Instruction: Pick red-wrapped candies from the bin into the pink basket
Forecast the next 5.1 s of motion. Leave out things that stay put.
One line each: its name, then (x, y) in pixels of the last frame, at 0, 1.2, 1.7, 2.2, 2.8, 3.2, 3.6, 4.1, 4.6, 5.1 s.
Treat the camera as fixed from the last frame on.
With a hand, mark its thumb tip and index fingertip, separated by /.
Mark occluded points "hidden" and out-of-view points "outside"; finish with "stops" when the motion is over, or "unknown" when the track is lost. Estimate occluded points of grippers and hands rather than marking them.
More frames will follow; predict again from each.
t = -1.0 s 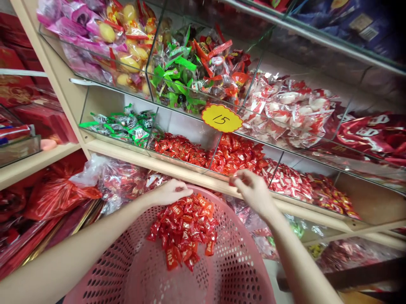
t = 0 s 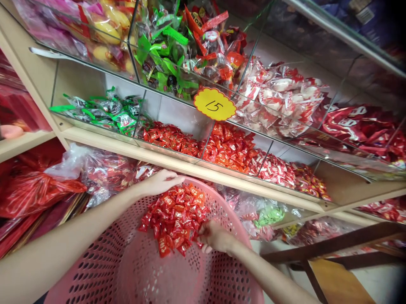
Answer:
red-wrapped candy: hidden hidden (220, 158) (191, 191) (183, 189) (184, 191) (200, 215) (202, 242) hidden hidden
left hand: (184, 180)/(181, 187) (184, 180)/(182, 187) (182, 181)/(180, 187) (175, 185)/(184, 185) (180, 186)/(180, 190) (180, 185)/(179, 189) (179, 182)/(173, 188) (180, 184)/(176, 189) (181, 183)/(174, 189) (179, 183)/(170, 189)
right hand: (197, 242)/(200, 240) (219, 153)/(225, 159) (219, 155)/(222, 162) (192, 191)/(190, 201) (185, 193)/(184, 199) (187, 193)/(186, 203) (195, 214)/(200, 225) (202, 240)/(202, 247) (208, 212)/(215, 222) (213, 156)/(215, 153)

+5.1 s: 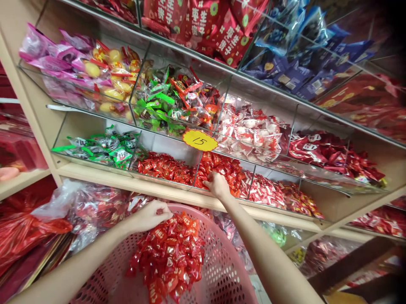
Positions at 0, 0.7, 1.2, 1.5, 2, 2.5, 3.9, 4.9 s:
red-wrapped candy: (208, 178) (180, 210) (174, 227) (187, 234) (202, 286) (197, 273) hidden hidden
left hand: (172, 214)/(164, 221) (172, 207)/(170, 217) (172, 220)/(171, 223) (175, 216)/(176, 217) (175, 217)/(176, 219) (174, 217)/(175, 220) (174, 225)/(173, 225) (174, 226)/(173, 227)
right hand: (205, 182)/(207, 180) (183, 218)/(185, 224) (174, 237)/(175, 241) (188, 238)/(191, 247) (205, 288)/(205, 296) (196, 272)/(200, 280) (183, 221)/(181, 226) (189, 219)/(187, 218)

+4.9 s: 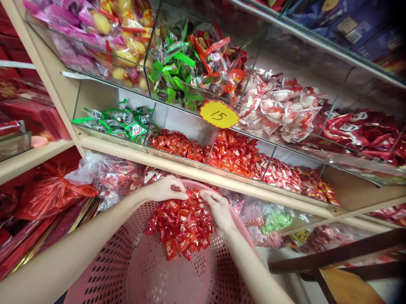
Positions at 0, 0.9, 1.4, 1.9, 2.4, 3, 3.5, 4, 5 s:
red-wrapped candy: (194, 195) (208, 239) hidden hidden hidden hidden hidden hidden hidden
red-wrapped candy: hidden hidden hidden (214, 158) (224, 168) (190, 196) stops
right hand: (202, 194)/(200, 193) (207, 239)/(211, 236) (217, 198)/(222, 202) (212, 162)/(210, 162) (230, 165)/(229, 167) (196, 193)/(194, 197) (197, 190)/(192, 198) (192, 192)/(192, 201) (190, 201)/(189, 196)

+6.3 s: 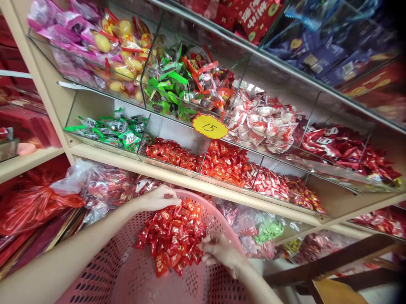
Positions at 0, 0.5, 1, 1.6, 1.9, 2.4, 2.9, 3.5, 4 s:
red-wrapped candy: hidden hidden hidden hidden (212, 166) (187, 198) (182, 206) (183, 204) (188, 205)
right hand: (197, 244)/(203, 246) (195, 238)/(200, 241) (195, 232)/(205, 237) (213, 169)/(210, 165) (211, 167)/(209, 168) (192, 203)/(192, 208) (184, 213)/(187, 218) (185, 210)/(188, 203) (189, 207)/(188, 206)

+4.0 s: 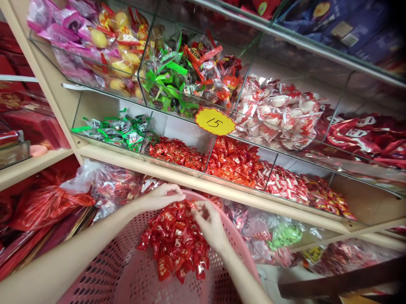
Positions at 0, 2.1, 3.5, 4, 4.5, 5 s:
red-wrapped candy: (192, 206) (208, 245) hidden hidden hidden hidden
red-wrapped candy: hidden hidden (209, 209) (202, 232) (204, 235) (206, 228)
right hand: (193, 208)/(192, 207) (201, 248)/(203, 253) (211, 212)/(210, 212) (200, 238)/(204, 237) (200, 239)/(206, 232) (199, 228)/(213, 226)

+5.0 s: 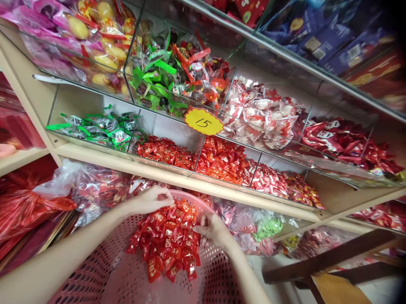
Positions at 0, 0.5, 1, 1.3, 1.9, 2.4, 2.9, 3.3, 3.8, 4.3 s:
red-wrapped candy: hidden hidden hidden hidden hidden hidden hidden hidden (213, 162) (189, 227)
right hand: (190, 227)/(203, 224) (222, 154)/(224, 149) (202, 137)/(203, 138) (204, 146)/(204, 140) (204, 162)/(204, 155) (228, 147)/(233, 146) (218, 159)/(220, 154) (208, 165)/(199, 161) (212, 166)/(208, 159) (192, 234)/(190, 224)

